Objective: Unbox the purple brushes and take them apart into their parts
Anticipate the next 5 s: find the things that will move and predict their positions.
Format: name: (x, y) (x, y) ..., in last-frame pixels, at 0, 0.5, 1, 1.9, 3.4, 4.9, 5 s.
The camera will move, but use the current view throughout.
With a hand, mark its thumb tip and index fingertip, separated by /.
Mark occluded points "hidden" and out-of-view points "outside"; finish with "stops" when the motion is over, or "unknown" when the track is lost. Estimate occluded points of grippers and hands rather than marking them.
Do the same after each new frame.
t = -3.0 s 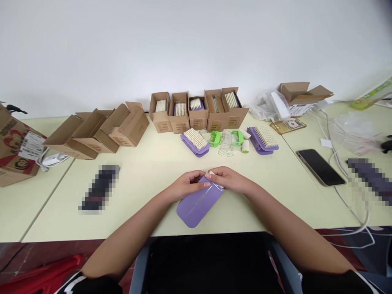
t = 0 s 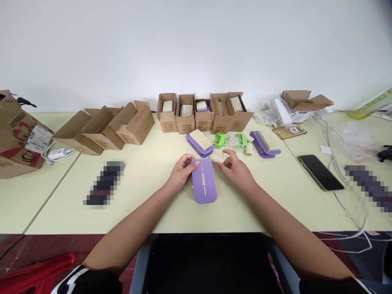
purple scrub brush: (204, 181) (207, 180) (207, 180) (210, 161) (224, 164) (250, 145) (252, 144)
small cream lint roller: (247, 155) (267, 163) (256, 150) stops
small green plate with spring: hidden hidden hidden hidden (209, 166) (189, 162) (185, 161)
green plastic end cap: hidden hidden hidden (211, 175) (243, 160) (265, 152) (267, 149)
left hand: (201, 162)/(195, 163) (203, 161)/(197, 164) (202, 162)/(196, 164) (189, 154)/(186, 155) (202, 168)/(198, 155) (193, 156)/(193, 155) (188, 153)/(187, 152)
right hand: (219, 163)/(223, 153) (258, 159)/(267, 160) (253, 159)/(260, 155) (214, 179)/(215, 157) (248, 149)/(228, 148) (273, 143)/(263, 137) (276, 140)/(265, 137)

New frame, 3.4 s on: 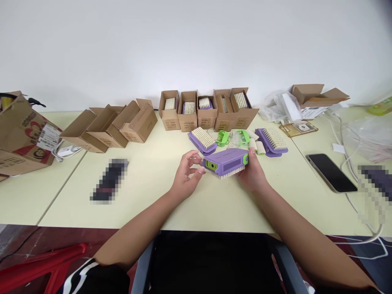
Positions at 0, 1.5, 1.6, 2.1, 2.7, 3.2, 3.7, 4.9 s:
purple scrub brush: (226, 163) (254, 143) (256, 142) (211, 164) (205, 165) (217, 169) stops
small green plate with spring: (211, 165) (190, 160) (187, 159) (176, 152) (172, 148) (205, 158) (218, 165) (216, 165)
metal wire spring: hidden (213, 157) (210, 158) hidden hidden (237, 167) (254, 172) (253, 160)
green plastic end cap: (246, 159) (270, 150) (273, 147) (220, 171) (213, 179) hidden hidden hidden
left hand: (203, 166)/(199, 153) (195, 154)/(195, 153) (189, 151)/(189, 150) (176, 145)/(177, 143) (174, 142)/(170, 139) (214, 161)/(210, 154) (222, 165)/(220, 157) (219, 161)/(215, 156)
right hand: (251, 147)/(231, 146) (279, 141)/(269, 134) (283, 138)/(271, 135) (221, 166)/(222, 151) (217, 180)/(215, 156) (225, 175)/(222, 149) (225, 171)/(222, 164) (235, 165)/(229, 159)

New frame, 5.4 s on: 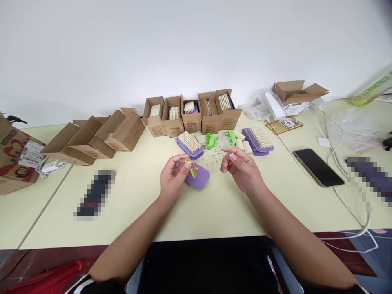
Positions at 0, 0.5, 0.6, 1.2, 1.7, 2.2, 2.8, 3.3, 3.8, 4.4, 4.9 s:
purple scrub brush: (197, 176) (197, 177) (195, 174) (188, 173) (188, 170) (196, 169) (195, 163) (194, 165) (196, 167) (195, 165) (167, 149)
small green plate with spring: (190, 168) (187, 166) (181, 160) (158, 151) (164, 158) (170, 160) stops
metal wire spring: (224, 157) (218, 149) stops
green plastic end cap: hidden hidden hidden hidden hidden (212, 173) (213, 169) (212, 171) (213, 171) (220, 165) (240, 141)
left hand: (189, 164)/(187, 159) (182, 161)/(181, 155) (175, 157)/(174, 153) (156, 147)/(152, 148) (166, 153)/(162, 153) (168, 155)/(168, 153) (189, 164)/(186, 153) (189, 167)/(185, 155) (189, 168)/(187, 157) (187, 167)/(184, 156) (153, 148)/(157, 146)
right hand: (230, 155)/(223, 151) (204, 186)/(200, 165) (203, 187)/(198, 166) (202, 193)/(197, 164) (194, 190)/(194, 161) (209, 173)/(207, 158) (208, 172)/(209, 154) (207, 174)/(206, 162) (209, 175)/(211, 165) (215, 173)/(215, 163) (231, 150)/(243, 134)

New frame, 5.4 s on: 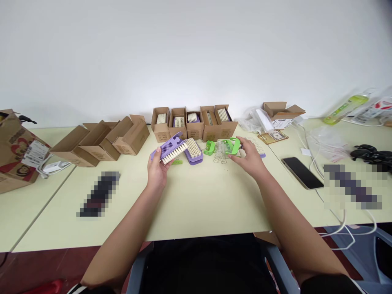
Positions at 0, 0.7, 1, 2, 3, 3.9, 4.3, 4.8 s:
purple scrub brush: (170, 150) (172, 150) (163, 146) (157, 143) (158, 149) (175, 154) stops
left hand: (159, 148)/(163, 147) (160, 149)/(161, 152) (149, 146)/(153, 147) (140, 143)/(156, 143) (151, 147)/(153, 152) (168, 158)/(170, 159) (170, 155)/(171, 157) (174, 157)/(171, 154)
right hand: (229, 155)/(235, 137) (236, 150)/(233, 136) (233, 148)/(240, 131) (241, 144)/(241, 137) (243, 143)/(242, 137) (241, 145)/(238, 141) (233, 136)/(232, 128) (222, 129)/(226, 126)

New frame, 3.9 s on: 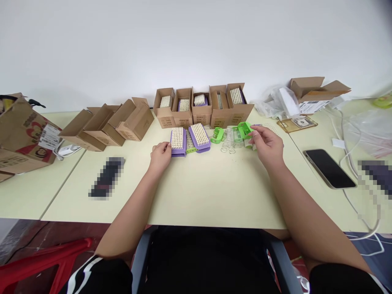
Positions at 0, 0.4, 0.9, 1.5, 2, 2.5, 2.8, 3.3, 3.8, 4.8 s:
small open cardboard box: (165, 109) (165, 109) (165, 109) (165, 109) (160, 106) (177, 107) (216, 137) (203, 159) (205, 162) (215, 166)
purple scrub brush: (165, 101) (165, 101) (165, 101) (165, 101) (160, 98) (181, 102) (221, 131) (214, 151) hidden hidden
left hand: (170, 145)/(173, 146) (172, 142)/(174, 144) (177, 144)/(173, 141) (163, 125)/(158, 123) (155, 105)/(154, 107) (157, 119)/(163, 110) (203, 159)/(208, 139) (185, 148)/(195, 147) (196, 159)/(194, 145) (208, 166)/(199, 143)
right hand: (254, 133)/(251, 128) (245, 122)/(245, 112) (232, 113)/(239, 110) (236, 113)/(239, 107) (236, 126)/(240, 110) (215, 132)/(218, 109) (223, 141)/(221, 126) (222, 149)/(212, 144) (216, 166)/(221, 135) (223, 164)/(220, 156)

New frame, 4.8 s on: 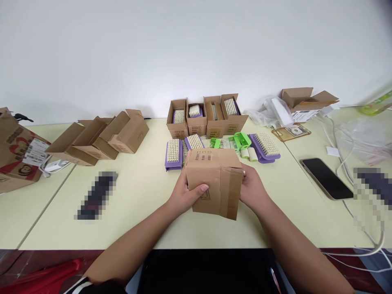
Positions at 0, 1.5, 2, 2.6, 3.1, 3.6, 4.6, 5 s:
small open cardboard box: (213, 183) hidden (196, 189) (132, 150) (146, 150) (149, 138) (151, 127) (151, 127)
purple scrub brush: hidden (228, 184) (230, 185) (225, 186) (224, 181) (220, 183) (214, 184) (208, 189)
right hand: (221, 181)/(217, 172) (228, 160)/(216, 173) (227, 162)/(216, 169) (226, 161)/(218, 170) (228, 158)/(219, 166) (225, 160)/(216, 167) (218, 162)/(210, 163) (210, 171)/(205, 167)

